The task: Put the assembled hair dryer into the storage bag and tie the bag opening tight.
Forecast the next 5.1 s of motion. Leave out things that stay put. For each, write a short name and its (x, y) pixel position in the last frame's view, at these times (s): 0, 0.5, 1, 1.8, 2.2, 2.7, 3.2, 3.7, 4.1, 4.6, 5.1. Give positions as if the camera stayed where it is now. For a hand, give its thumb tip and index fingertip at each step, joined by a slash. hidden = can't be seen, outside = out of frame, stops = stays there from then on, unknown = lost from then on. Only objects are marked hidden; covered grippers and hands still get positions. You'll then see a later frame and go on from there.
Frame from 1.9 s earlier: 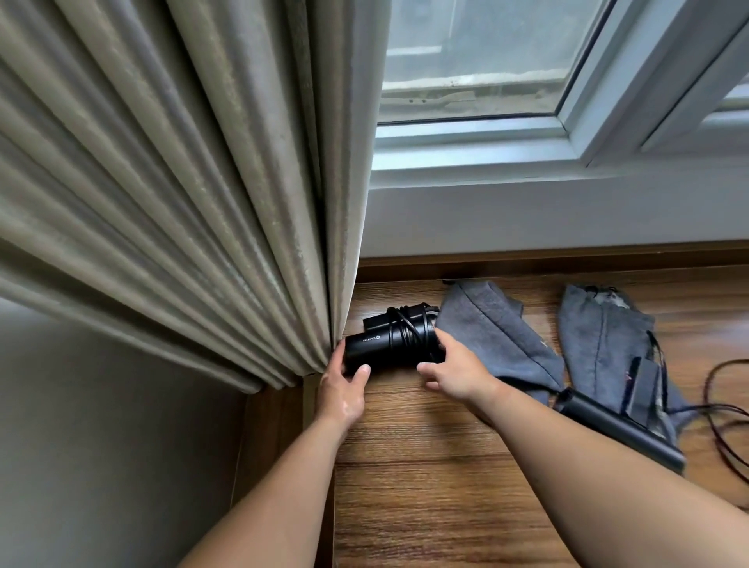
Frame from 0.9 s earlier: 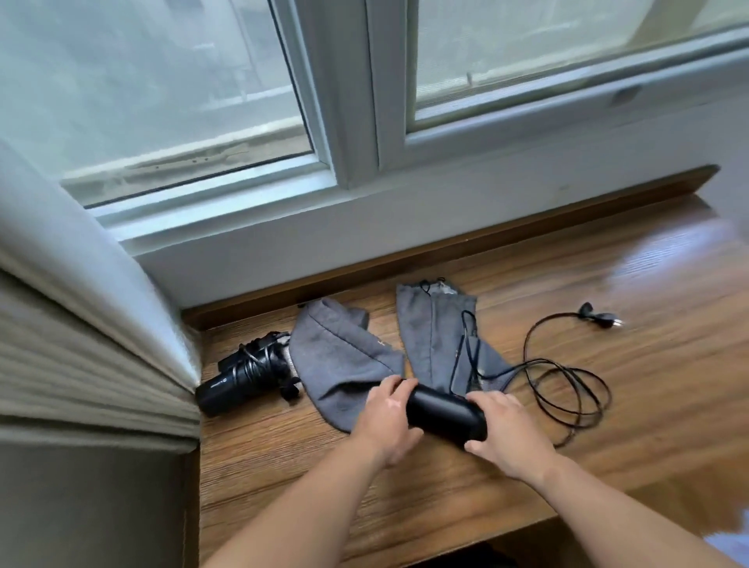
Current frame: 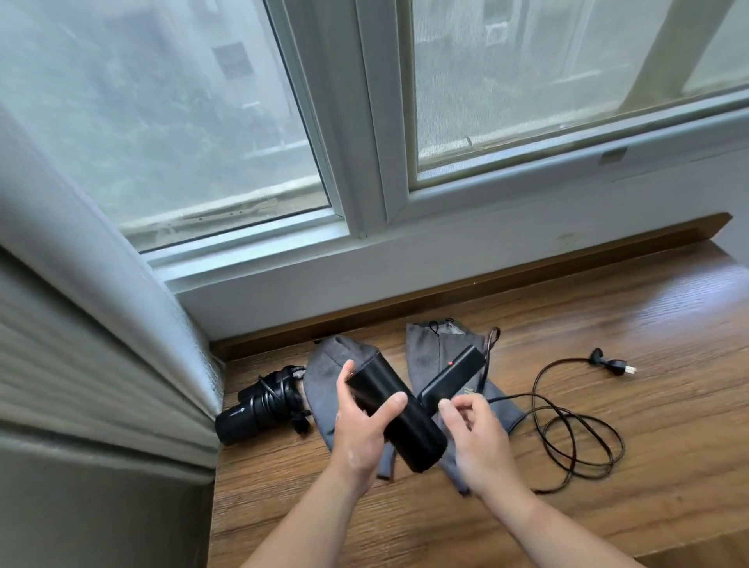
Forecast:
black hair dryer: (404, 412) (382, 433) (385, 443) (355, 424) (356, 424) (358, 431) (376, 443) (375, 448) (380, 434) (367, 439) (358, 445)
left hand: (409, 398)/(358, 358) (383, 415)/(342, 373) (394, 435)/(353, 364) (389, 451)/(309, 368) (390, 449)/(313, 373) (383, 457)/(340, 379) (368, 460)/(367, 385) (368, 430)/(375, 408) (417, 468)/(336, 377) (388, 468)/(332, 366) (380, 471)/(352, 374)
right hand: (439, 405)/(444, 406) (457, 382)/(437, 387) (414, 390)/(404, 399) (391, 443)/(411, 455) (381, 407)/(397, 423) (381, 414)/(385, 401) (373, 416)/(376, 399) (383, 423)/(381, 398) (368, 399)/(391, 402) (369, 421)/(374, 391) (370, 427)/(363, 384)

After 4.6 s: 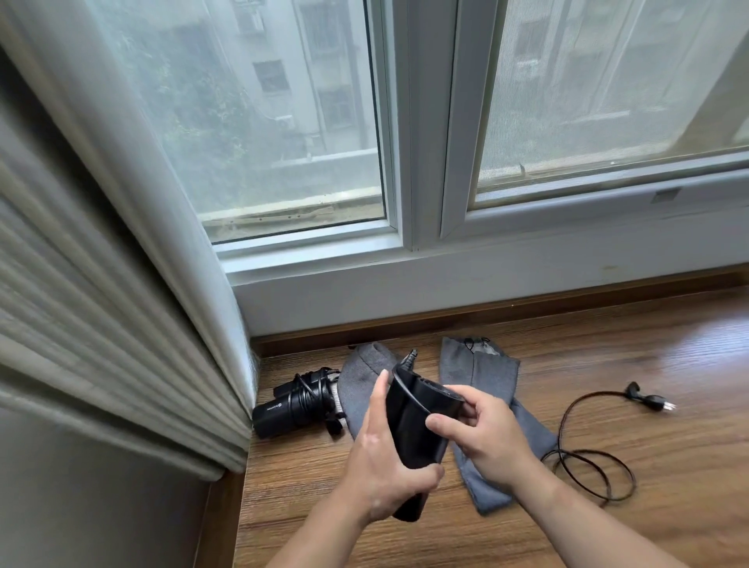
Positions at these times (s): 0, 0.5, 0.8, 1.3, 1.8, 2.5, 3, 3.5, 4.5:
black hair dryer: (418, 443) (411, 446) (408, 439) (407, 443) (415, 444) (412, 436) (405, 437) (409, 460) (415, 476)
left hand: (440, 472)/(388, 368) (433, 474)/(407, 378) (450, 443)/(397, 382) (431, 458)/(406, 396) (423, 455)/(410, 404) (413, 424)/(381, 386) (435, 453)/(374, 382) (423, 464)/(399, 402) (401, 454)/(425, 435)
right hand: (425, 424)/(429, 396) (429, 428)/(425, 387) (417, 417)/(422, 401) (427, 419)/(441, 415) (419, 416)/(424, 408) (421, 404)/(447, 426) (423, 434)/(426, 437) (435, 443)/(442, 446) (433, 439)/(442, 449)

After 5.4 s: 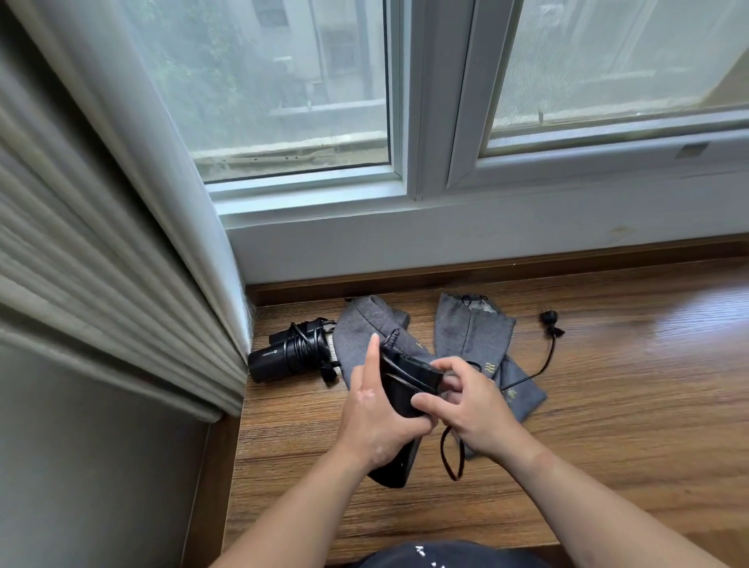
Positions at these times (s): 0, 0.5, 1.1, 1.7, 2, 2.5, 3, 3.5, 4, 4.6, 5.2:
black hair dryer: (404, 410) (406, 415) (421, 417) (411, 415) (412, 414) (418, 396) (421, 388) (411, 396) (414, 410) (421, 418) (428, 409)
left hand: (435, 419)/(377, 333) (427, 415)/(399, 350) (437, 405)/(417, 361) (422, 378)/(412, 370) (412, 373)/(415, 369) (429, 365)/(393, 335) (442, 389)/(380, 341) (442, 417)/(390, 328) (426, 424)/(399, 342) (427, 426)/(432, 373) (428, 389)/(409, 362)
right hand: (412, 401)/(427, 374) (426, 404)/(431, 397) (446, 407)/(427, 370) (425, 408)/(417, 368) (436, 399)/(421, 376) (426, 381)/(424, 373) (436, 371)/(428, 373) (433, 391)/(422, 393) (427, 384)/(449, 393) (429, 390)/(421, 369) (434, 391)/(435, 362)

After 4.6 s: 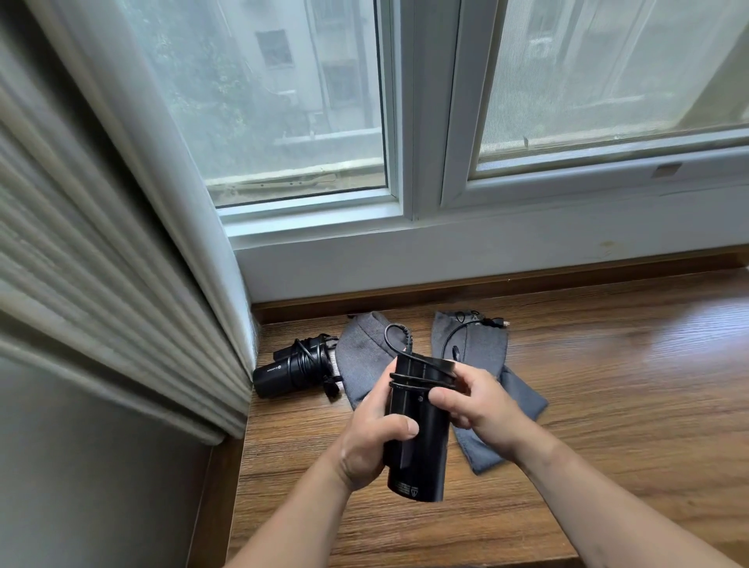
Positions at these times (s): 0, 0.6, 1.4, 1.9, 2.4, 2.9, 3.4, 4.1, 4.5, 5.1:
black hair dryer: (419, 423) (425, 415) (415, 405) (411, 400) (397, 396) (402, 399) (405, 383) (407, 401) (418, 392) (412, 394)
left hand: (424, 430)/(429, 381) (425, 396)/(408, 371) (438, 430)/(390, 336) (432, 424)/(410, 345) (424, 409)/(387, 339) (420, 412)/(401, 358) (446, 412)/(373, 324) (422, 416)/(410, 351) (423, 407)/(414, 349) (430, 412)/(394, 349)
right hand: (424, 394)/(419, 377) (430, 396)/(432, 370) (415, 393)/(421, 363) (420, 384)/(419, 354) (421, 383)/(417, 351) (418, 372)/(418, 374) (412, 380)/(423, 390) (418, 399)/(440, 378) (416, 372)/(431, 363) (415, 376)/(419, 364)

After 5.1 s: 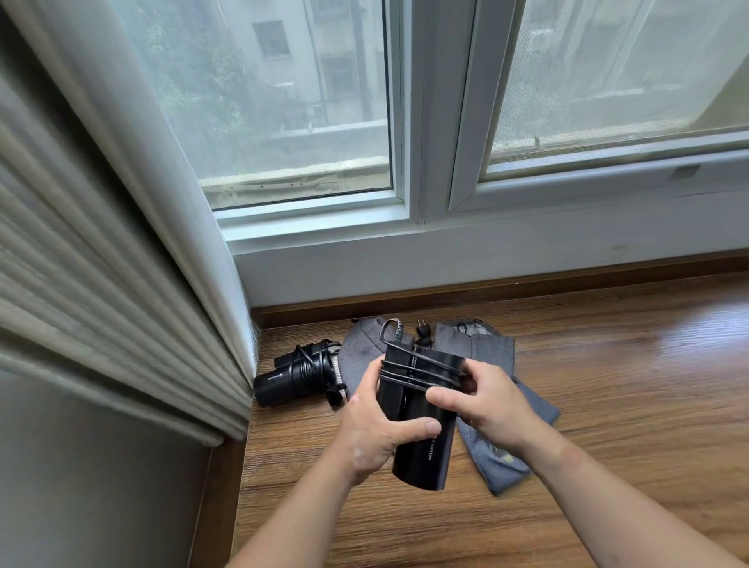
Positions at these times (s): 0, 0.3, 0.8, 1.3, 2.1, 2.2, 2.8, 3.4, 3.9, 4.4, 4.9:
black hair dryer: (423, 411) (421, 395) (416, 408) (410, 406) (406, 398) (404, 403) (412, 390) (421, 409) (437, 416) (434, 412) (426, 399)
left hand: (442, 431)/(403, 362) (458, 430)/(383, 333) (441, 435)/(390, 339) (432, 427)/(406, 345) (421, 412)/(398, 357) (421, 418)/(403, 360) (454, 415)/(372, 327) (450, 442)/(404, 337) (445, 439)/(423, 350) (444, 434)/(430, 373) (464, 430)/(382, 328)
right hand: (427, 394)/(429, 378) (412, 393)/(431, 374) (417, 407)/(424, 371) (422, 405)/(419, 357) (434, 385)/(445, 361) (432, 386)/(426, 371) (422, 392)/(434, 389) (447, 424)/(458, 384) (438, 412)/(437, 364) (441, 408)/(443, 367) (426, 404)/(445, 351)

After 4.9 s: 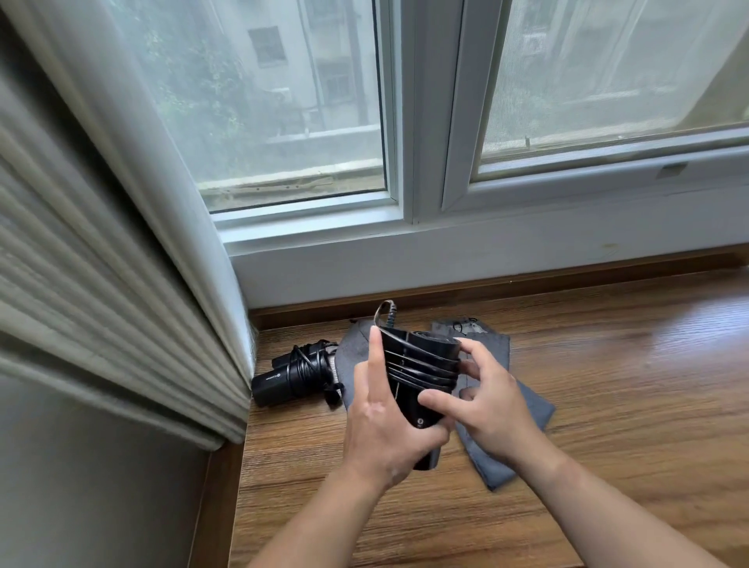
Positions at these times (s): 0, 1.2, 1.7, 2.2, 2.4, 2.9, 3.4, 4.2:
black hair dryer: (420, 394) (417, 389) (413, 401) (421, 385) (408, 387) (414, 409) (412, 409) (399, 433)
left hand: (458, 423)/(376, 324) (451, 412)/(399, 335) (430, 426)/(413, 364) (468, 426)/(383, 322) (452, 421)/(374, 329) (442, 424)/(417, 355) (417, 386)/(412, 377) (413, 425)/(396, 388)
right hand: (420, 398)/(438, 346) (408, 395)/(423, 352) (436, 392)/(432, 365) (426, 382)/(444, 386) (423, 404)/(431, 389) (423, 408)/(458, 399) (433, 405)/(447, 397) (452, 359)/(457, 349)

